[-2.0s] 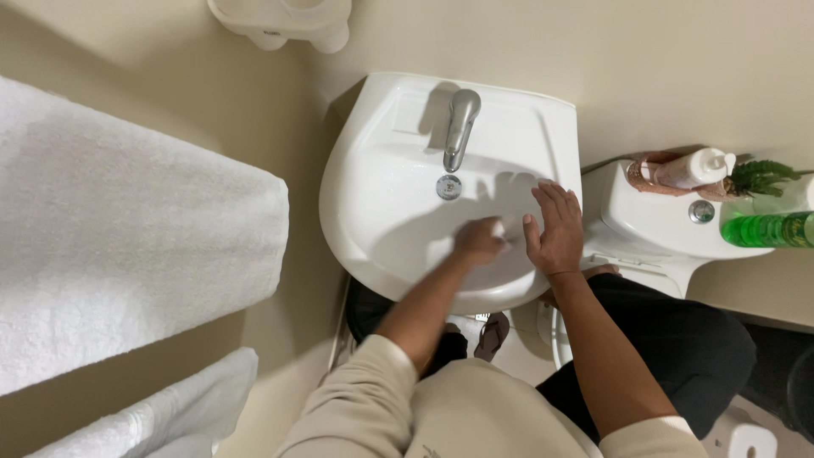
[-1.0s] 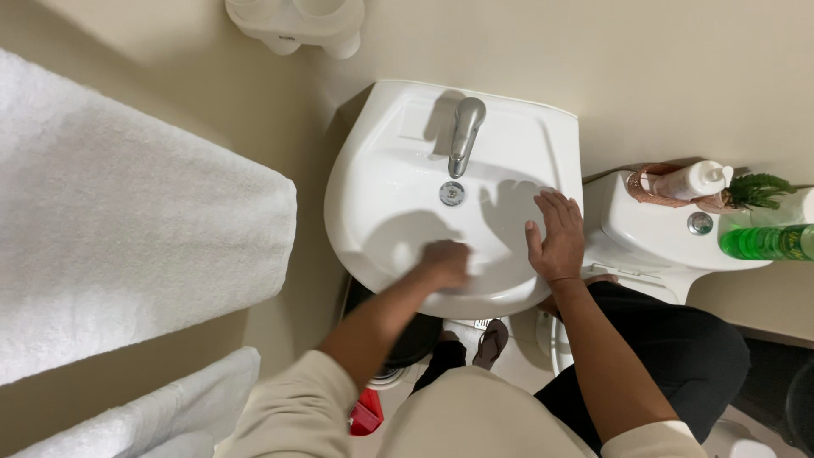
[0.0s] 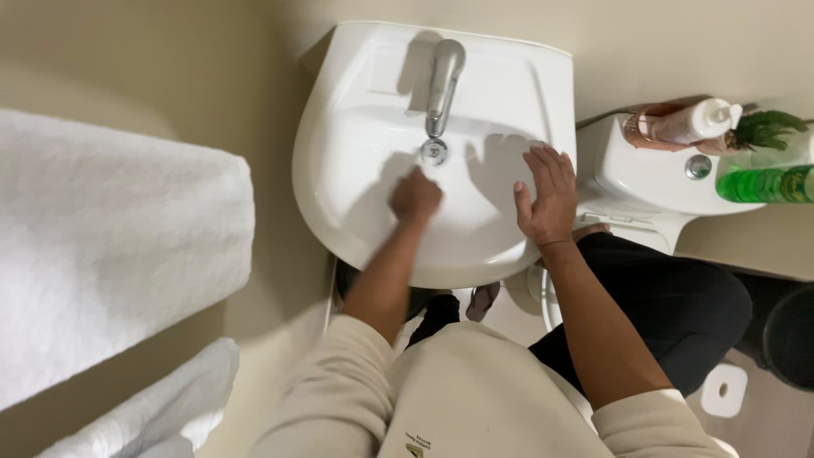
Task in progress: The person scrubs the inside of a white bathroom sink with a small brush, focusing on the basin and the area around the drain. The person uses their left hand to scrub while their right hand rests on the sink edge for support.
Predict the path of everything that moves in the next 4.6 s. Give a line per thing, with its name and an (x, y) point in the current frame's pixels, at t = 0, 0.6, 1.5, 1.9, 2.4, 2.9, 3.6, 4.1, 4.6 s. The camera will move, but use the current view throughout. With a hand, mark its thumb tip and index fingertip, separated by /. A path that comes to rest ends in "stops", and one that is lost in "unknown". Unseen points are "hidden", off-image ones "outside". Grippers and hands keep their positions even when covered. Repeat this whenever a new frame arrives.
small white scrub brush: (417, 178) (360, 142) (401, 169) (466, 223) (489, 237) (385, 220) (393, 155) (363, 137) (497, 197)
left hand: (427, 183)/(420, 179) (380, 154)/(375, 137) (405, 183)/(404, 181) (473, 228)/(470, 211) (508, 240)/(498, 229) (399, 226)/(402, 211) (409, 165)/(391, 155) (382, 148)/(374, 127) (508, 205)/(505, 189)

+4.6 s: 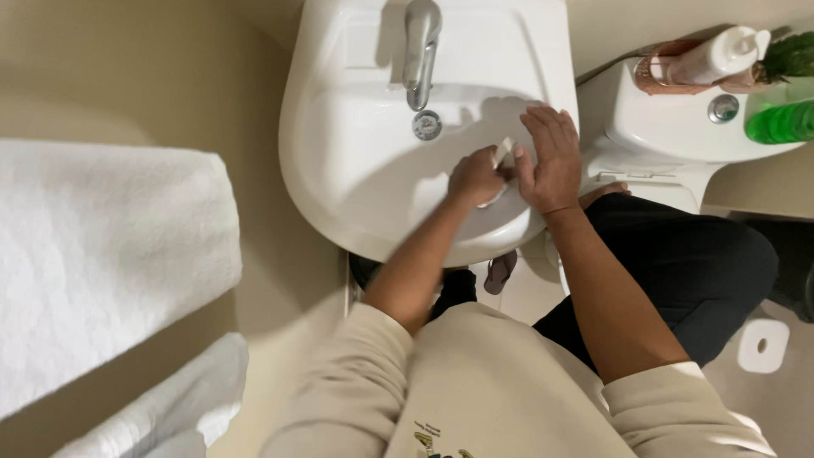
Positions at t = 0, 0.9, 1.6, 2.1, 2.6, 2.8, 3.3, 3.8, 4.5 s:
small white scrub brush: (499, 165) (329, 147) (416, 153) (405, 178) (373, 156) (458, 172) (357, 122) (462, 152) (484, 135)
left hand: (511, 172)/(506, 156) (346, 184)/(342, 180) (427, 165)/(408, 149) (421, 177)/(402, 170) (382, 177)/(383, 173) (460, 182)/(460, 172) (376, 144)/(374, 132) (454, 157)/(458, 148) (486, 145)/(482, 131)

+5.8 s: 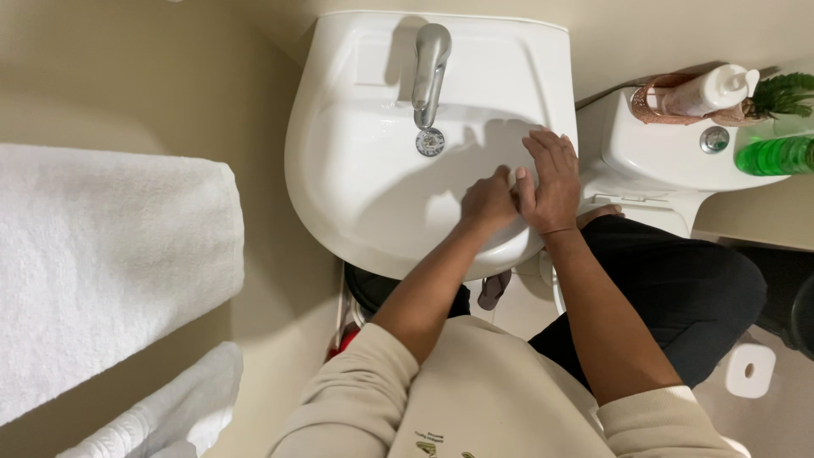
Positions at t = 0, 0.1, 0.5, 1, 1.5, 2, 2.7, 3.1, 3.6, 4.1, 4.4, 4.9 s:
small white scrub brush: (509, 186) (504, 183) (364, 175) (330, 139) (491, 193) (404, 149) (381, 168) (418, 185) (393, 175) (413, 192) (494, 147) (502, 150)
left hand: (519, 197)/(510, 180) (512, 201)/(505, 175) (390, 185)/(390, 186) (349, 157)/(352, 156) (487, 208)/(489, 189) (407, 166)/(404, 151) (392, 184)/(381, 164) (427, 205)/(429, 185) (394, 195)/(395, 176) (430, 204)/(417, 176) (506, 157)/(482, 147) (511, 159)/(487, 154)
right hand: (521, 167)/(523, 140) (522, 167)/(526, 139) (524, 166)/(525, 137) (521, 166)/(522, 139) (520, 165)/(524, 140) (521, 167)/(522, 141) (521, 166)/(522, 145) (520, 165)/(522, 142) (519, 165)/(521, 140) (525, 167)/(523, 140) (536, 168)/(553, 122) (551, 163)/(565, 121)

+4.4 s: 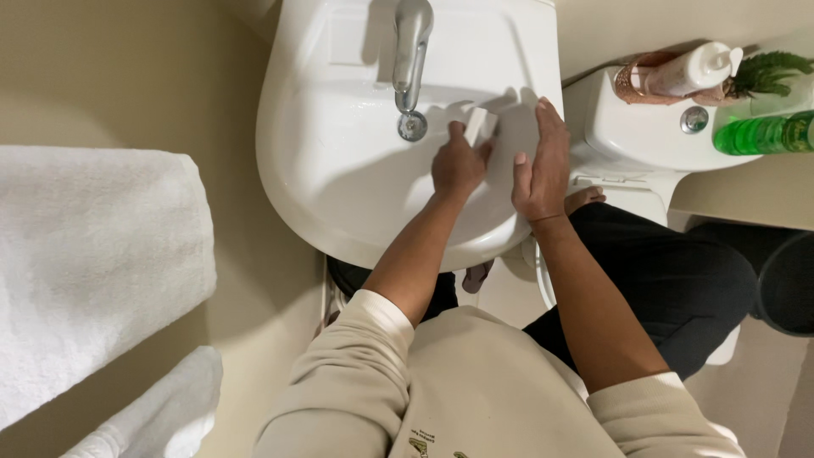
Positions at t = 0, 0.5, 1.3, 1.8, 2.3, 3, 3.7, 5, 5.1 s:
small white scrub brush: (478, 130) (486, 133) (496, 134) (430, 169) (486, 183) (404, 180) (350, 121) (335, 107) (323, 108)
left hand: (490, 141)/(465, 130) (496, 143)/(471, 137) (498, 148)/(483, 140) (424, 173)/(422, 161) (489, 195)/(483, 176) (395, 186)/(398, 164) (364, 134)/(349, 123) (347, 121)/(345, 120) (345, 111)/(336, 113)

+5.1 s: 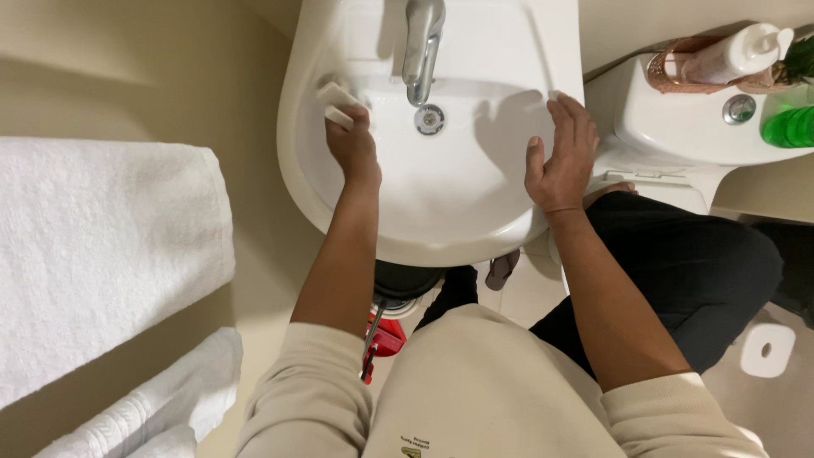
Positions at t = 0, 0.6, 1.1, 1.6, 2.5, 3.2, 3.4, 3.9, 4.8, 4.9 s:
small white scrub brush: (341, 104) (470, 115) (442, 113) (377, 103) (417, 109) (473, 130) (526, 129) (493, 152) (374, 114) (329, 114)
left hand: (362, 107)/(354, 108) (488, 112)/(484, 118) (440, 108)/(441, 111) (365, 99)/(377, 111) (431, 112)/(430, 112) (481, 134)/(470, 136) (532, 131)/(522, 133) (493, 161)/(486, 150) (377, 123)/(370, 104) (325, 140)/(325, 131)
right hand: (539, 138)/(548, 105) (536, 141)/(549, 105) (535, 141)/(548, 107) (534, 142)/(549, 106) (540, 140)/(551, 106) (565, 143)/(591, 97) (567, 137)/(593, 93) (559, 136)/(576, 94) (553, 133)/(566, 94) (551, 133)/(566, 94)

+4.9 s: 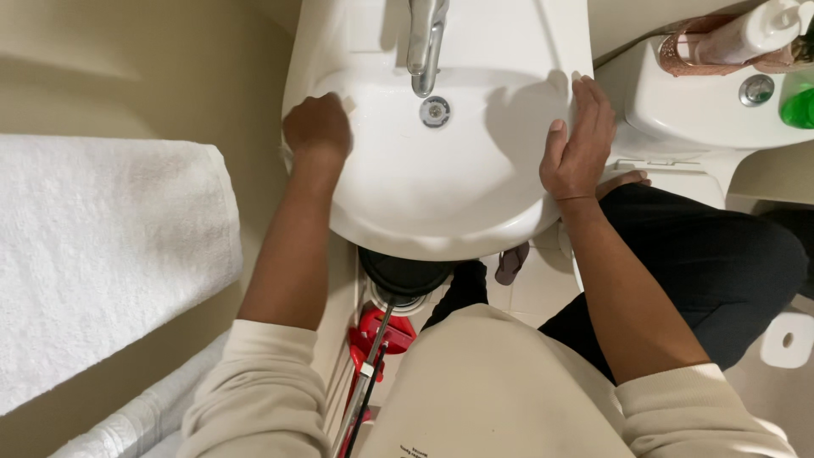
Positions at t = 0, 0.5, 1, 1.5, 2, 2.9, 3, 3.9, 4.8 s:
small white scrub brush: (333, 109) (420, 113) (433, 120) (449, 145) (407, 170) (427, 124) (391, 147) (371, 126) (402, 194)
left hand: (330, 136)/(331, 127) (415, 122)/(419, 103) (427, 130)/(430, 111) (462, 144)/(453, 147) (410, 177)/(407, 156) (418, 139)/(416, 133) (395, 172)/(393, 168) (382, 142)/(388, 142) (410, 191)/(407, 179)

